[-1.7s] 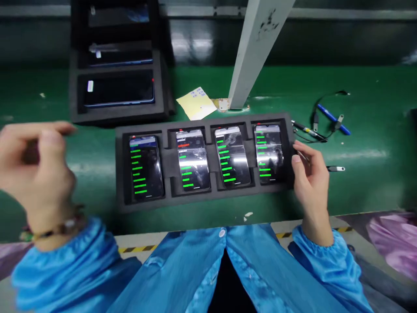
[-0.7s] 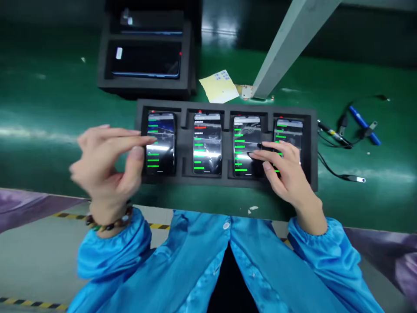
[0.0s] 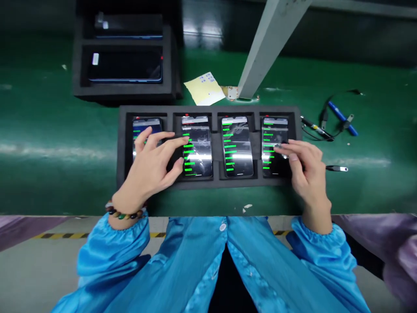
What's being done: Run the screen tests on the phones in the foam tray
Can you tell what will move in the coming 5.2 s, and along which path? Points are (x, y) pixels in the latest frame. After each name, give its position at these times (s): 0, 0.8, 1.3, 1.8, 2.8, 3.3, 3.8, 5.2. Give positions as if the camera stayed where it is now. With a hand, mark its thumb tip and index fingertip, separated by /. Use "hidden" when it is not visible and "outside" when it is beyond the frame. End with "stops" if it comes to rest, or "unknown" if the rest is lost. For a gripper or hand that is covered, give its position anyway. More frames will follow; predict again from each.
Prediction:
black smartphone with lit screen: (147, 139) (147, 139) (147, 139) (147, 139) (147, 139) (147, 139) (147, 139) (148, 152)
left hand: (182, 160)/(191, 142) (182, 164)/(191, 149) (186, 160)/(194, 143) (133, 158)/(139, 146) (124, 158)/(121, 140) (128, 161)/(137, 148) (132, 159)/(134, 143) (142, 137)/(145, 124)
right hand: (293, 155)/(279, 149) (293, 159)/(279, 151) (291, 160)/(278, 153) (253, 169)/(238, 162) (212, 174)/(196, 170) (214, 172)/(198, 166) (265, 156)/(256, 144) (288, 129)/(282, 115)

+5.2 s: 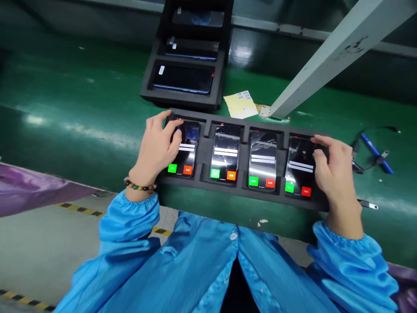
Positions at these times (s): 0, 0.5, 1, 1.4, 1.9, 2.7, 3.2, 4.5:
black smartphone with lit screen: (263, 160) (263, 160) (263, 160) (263, 160) (262, 162) (271, 163) (262, 162) (262, 162)
black smartphone with lit screen: (301, 167) (300, 168) (313, 169) (300, 169) stops
left hand: (182, 135)/(186, 125) (179, 115)/(178, 119) (189, 120)/(188, 120) (229, 136)/(222, 128) (232, 132)/(223, 129) (220, 121)/(219, 119) (181, 148)/(183, 140) (172, 149)/(170, 131)
right hand: (316, 152)/(312, 138) (313, 146)/(308, 135) (351, 152)/(336, 138) (305, 147)/(298, 137) (276, 139)/(271, 132) (296, 146)/(292, 133) (315, 180)/(301, 166) (317, 202)/(307, 187)

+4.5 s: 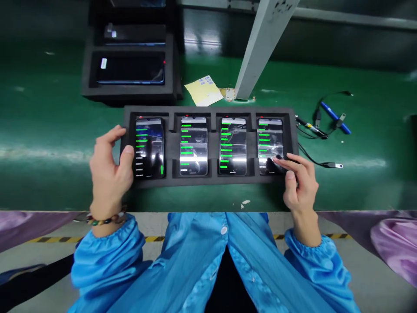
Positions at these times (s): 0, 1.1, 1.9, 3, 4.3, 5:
left hand: (131, 150)/(125, 131) (135, 150)/(127, 134) (128, 162)/(119, 142) (140, 149)/(124, 129) (165, 137)/(155, 110) (210, 134)/(205, 106)
right hand: (288, 173)/(277, 161) (255, 176)/(244, 163) (208, 180)/(190, 172) (291, 155)/(290, 138) (291, 137)/(286, 136) (239, 143)/(240, 129)

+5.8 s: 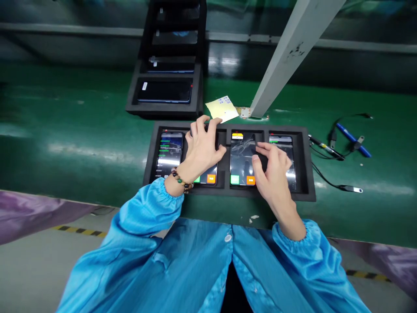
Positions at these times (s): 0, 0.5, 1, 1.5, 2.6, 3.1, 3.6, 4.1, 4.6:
left hand: (217, 145)/(220, 121) (200, 144)/(190, 117) (162, 152)/(154, 137) unknown
right hand: (255, 156)/(256, 146) (288, 163)/(286, 150) (307, 177)/(300, 163) (299, 185)/(287, 175) (258, 179)/(249, 167) (226, 182)/(215, 174) (218, 168)/(211, 155) (216, 176)/(205, 167) (217, 176)/(206, 169)

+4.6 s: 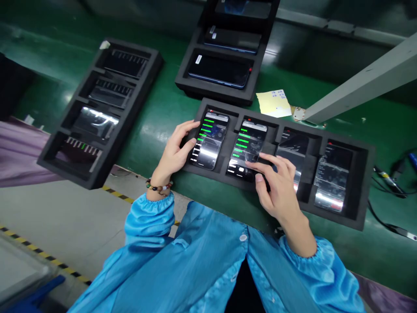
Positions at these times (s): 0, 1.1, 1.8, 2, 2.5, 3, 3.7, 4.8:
left hand: (196, 140)/(200, 124) (199, 128)/(199, 117) (198, 125)/(197, 116) (198, 124)/(197, 117) (161, 118)/(141, 103) (158, 121)/(135, 106) (170, 115)/(165, 106) (244, 144)/(248, 140)
right hand: (258, 176)/(247, 165) (365, 186)/(367, 171) (353, 185)/(357, 169) (354, 181)/(356, 166) (362, 179)/(357, 167) (368, 180)/(359, 168) (371, 184)/(361, 167) (367, 197)/(340, 185)

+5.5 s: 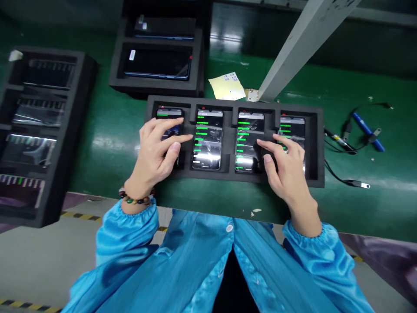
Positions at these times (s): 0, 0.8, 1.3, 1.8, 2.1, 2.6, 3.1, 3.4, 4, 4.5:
left hand: (179, 142)/(192, 138) (153, 139)/(162, 130) (143, 145)/(145, 129) (153, 140)/(145, 122) (158, 140)/(146, 121) (167, 131)/(154, 108) (171, 124)/(160, 102) (174, 126)/(162, 105) stops
right hand: (266, 156)/(257, 142) (268, 167)/(255, 159) (217, 166)/(205, 160) (229, 161)/(215, 154) (275, 157)/(263, 144) (325, 150)/(316, 135) (267, 168)/(254, 157) (269, 165)/(257, 151) (319, 143)/(312, 130) (322, 144)/(313, 130)

